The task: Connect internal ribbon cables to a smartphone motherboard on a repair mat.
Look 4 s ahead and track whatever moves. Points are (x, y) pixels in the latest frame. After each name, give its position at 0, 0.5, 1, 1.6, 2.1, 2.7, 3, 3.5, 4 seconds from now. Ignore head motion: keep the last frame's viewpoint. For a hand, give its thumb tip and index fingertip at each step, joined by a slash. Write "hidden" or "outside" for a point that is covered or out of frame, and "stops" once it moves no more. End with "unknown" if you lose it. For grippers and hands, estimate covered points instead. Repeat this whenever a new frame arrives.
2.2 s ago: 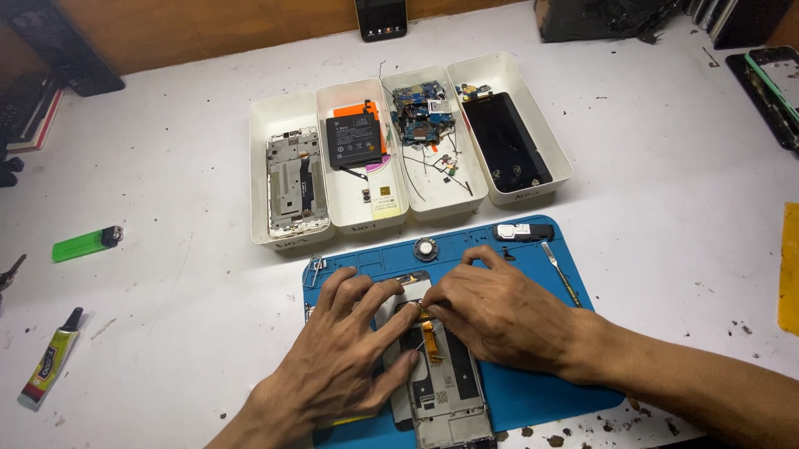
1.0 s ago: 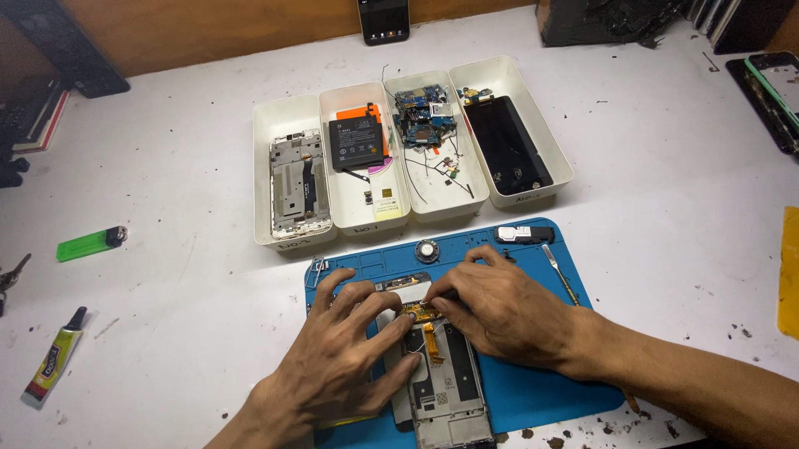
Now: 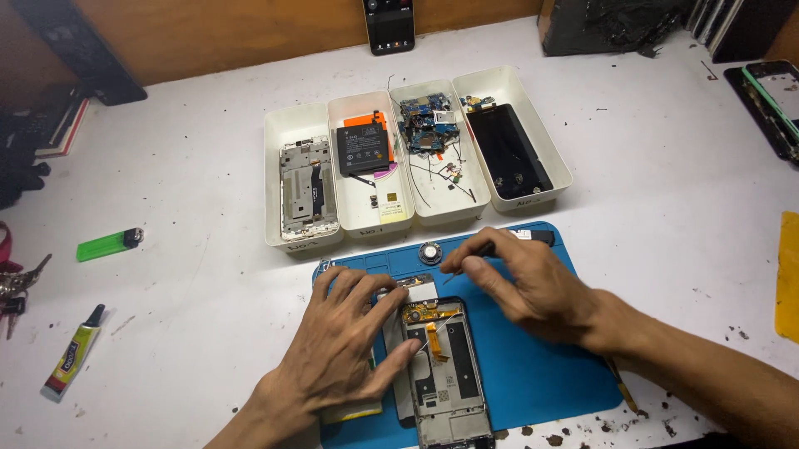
black tweezers: (459, 269) (495, 292) (495, 329) (496, 378) (493, 346) (487, 271) (483, 274) (489, 275) (476, 298)
left hand: (418, 346)/(404, 296) (411, 331)/(406, 302) (412, 324)/(412, 296) (406, 313)/(415, 297) (406, 312)/(414, 298) (400, 318)/(417, 298) (401, 318)/(417, 299) (394, 315)/(418, 294) (401, 319)/(413, 288)
right hand: (466, 265)/(452, 262) (497, 316)/(485, 287) (473, 316)/(457, 289) (509, 387)/(504, 356) (498, 359)/(494, 350) (494, 278)/(484, 265) (485, 290)/(476, 273) (500, 265)/(489, 249) (483, 311)/(473, 283)

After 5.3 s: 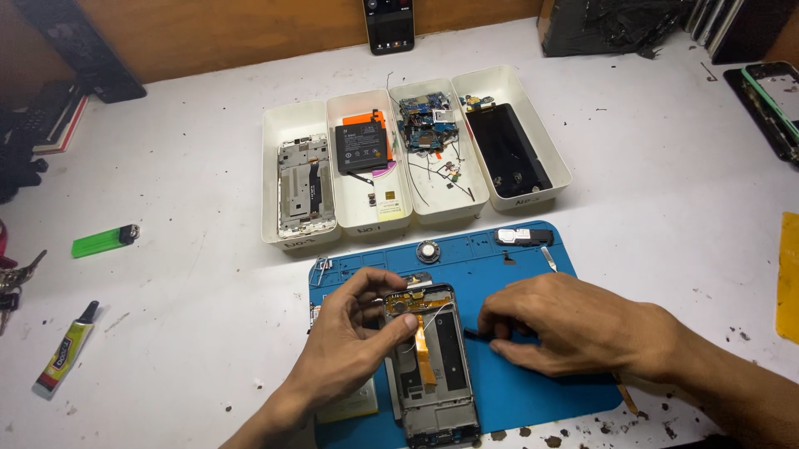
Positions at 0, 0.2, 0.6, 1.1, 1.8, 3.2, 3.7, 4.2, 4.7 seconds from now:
phone midframe with orange ribbon cable: (432, 364) (431, 365) (432, 368) (437, 371) (439, 376) (438, 375) (433, 369) (445, 366) (448, 368)
black tweezers: (478, 334) (483, 318) hidden hidden hidden hidden hidden hidden hidden
left hand: (416, 319)/(406, 292) (415, 319)/(406, 292) (418, 318)/(410, 295) (427, 335)/(414, 297) (433, 339)/(417, 296) (433, 340)/(419, 297) (427, 333)/(413, 294) (402, 316)/(408, 287) (405, 317)/(406, 288)
right hand: (497, 350)/(486, 341) (483, 337)/(472, 310) (451, 344)/(438, 321) (447, 322)/(438, 305) (446, 321)/(438, 307) (452, 331)/(440, 315) (456, 331)/(443, 312) (463, 321)/(454, 309) (464, 328)/(454, 314)

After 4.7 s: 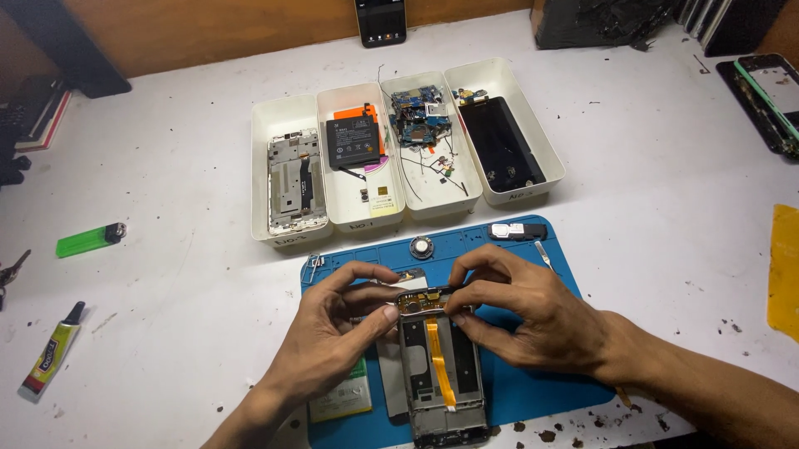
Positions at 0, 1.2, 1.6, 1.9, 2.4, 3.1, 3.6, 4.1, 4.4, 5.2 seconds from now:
phone midframe with orange ribbon cable: (442, 364) (443, 367) (442, 368) (442, 367) (443, 368) (445, 369) (443, 373) (404, 374) (392, 369) (395, 368)
left hand: (398, 314)/(399, 285) (403, 312)/(401, 282) (402, 310)/(401, 284) (403, 311)/(401, 285) (411, 318)/(405, 287) (413, 315)/(407, 290) (429, 333)/(413, 284) (422, 318)/(416, 269) (424, 304)/(422, 270) (424, 399)/(423, 349)
right hand: (458, 324)/(448, 310) (458, 323)/(447, 312) (458, 327)/(442, 306) (459, 325)/(447, 311) (461, 328)/(448, 311) (463, 327)/(446, 310) (474, 340)/(445, 320) (470, 355)/(451, 332) (457, 368)/(445, 342) (443, 396)/(434, 372)

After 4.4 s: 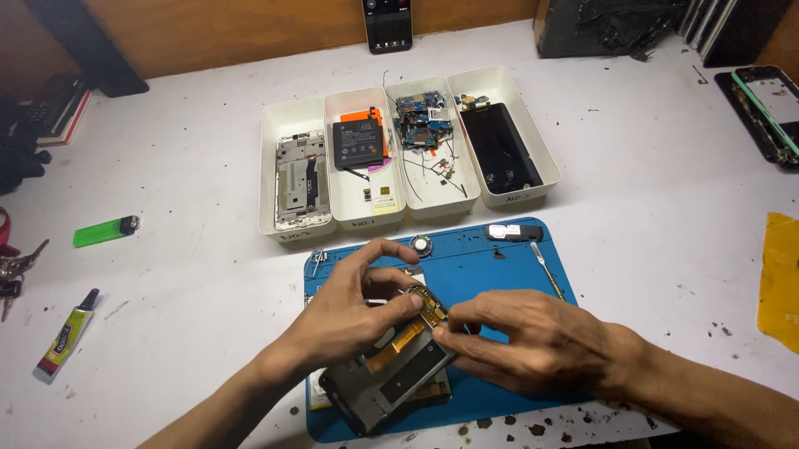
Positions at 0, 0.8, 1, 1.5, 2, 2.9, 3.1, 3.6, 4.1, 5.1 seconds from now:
left hand: (421, 298)/(421, 266) (419, 390)/(420, 342) (418, 397)/(421, 343) (418, 393)/(427, 338) (413, 393)/(429, 340) stops
right hand: (452, 360)/(441, 334) (438, 387)/(430, 365) (447, 375)/(430, 356) (440, 329)/(425, 320) (435, 323)/(417, 317) (438, 317)/(421, 312) (444, 316)/(426, 310) (442, 315)/(422, 307) (451, 321)/(425, 314) (456, 333)/(428, 318)

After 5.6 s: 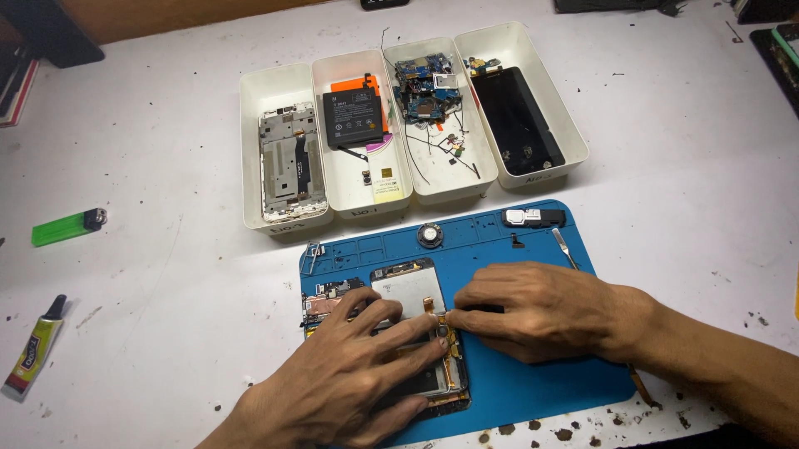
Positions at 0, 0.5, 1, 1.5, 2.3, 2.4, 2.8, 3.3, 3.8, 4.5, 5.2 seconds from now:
right hand: (468, 326)/(442, 319) (467, 324)/(433, 318) (467, 331)/(437, 320) (464, 322)/(439, 315) (468, 327)/(441, 316) (465, 325)/(441, 316) (469, 329)/(446, 316) (463, 320)/(444, 312) (476, 321)/(439, 304) (468, 293)/(455, 281) (460, 329)/(438, 314)

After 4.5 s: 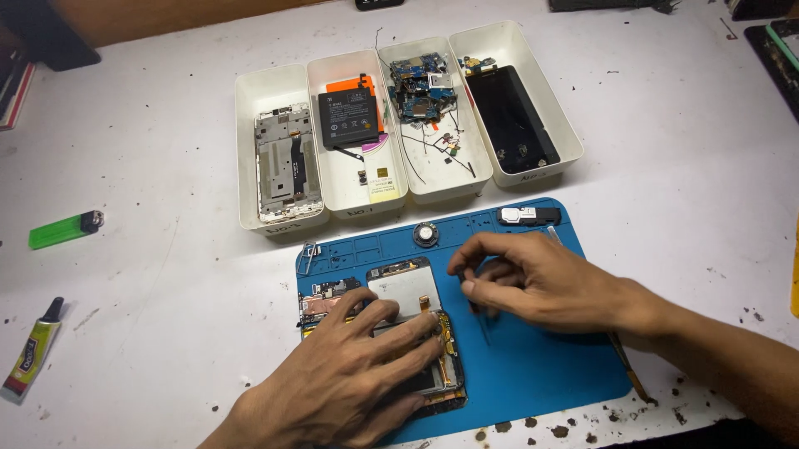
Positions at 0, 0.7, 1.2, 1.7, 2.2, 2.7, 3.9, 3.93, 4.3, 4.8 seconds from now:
right hand: (463, 292)/(451, 279) (456, 328)/(434, 313) (455, 326)/(432, 315) (463, 324)/(443, 303) (456, 329)/(435, 317) (457, 329)/(436, 315) (457, 325)/(437, 318) (457, 326)/(437, 318) (458, 325)/(437, 314) (455, 327)/(435, 308)

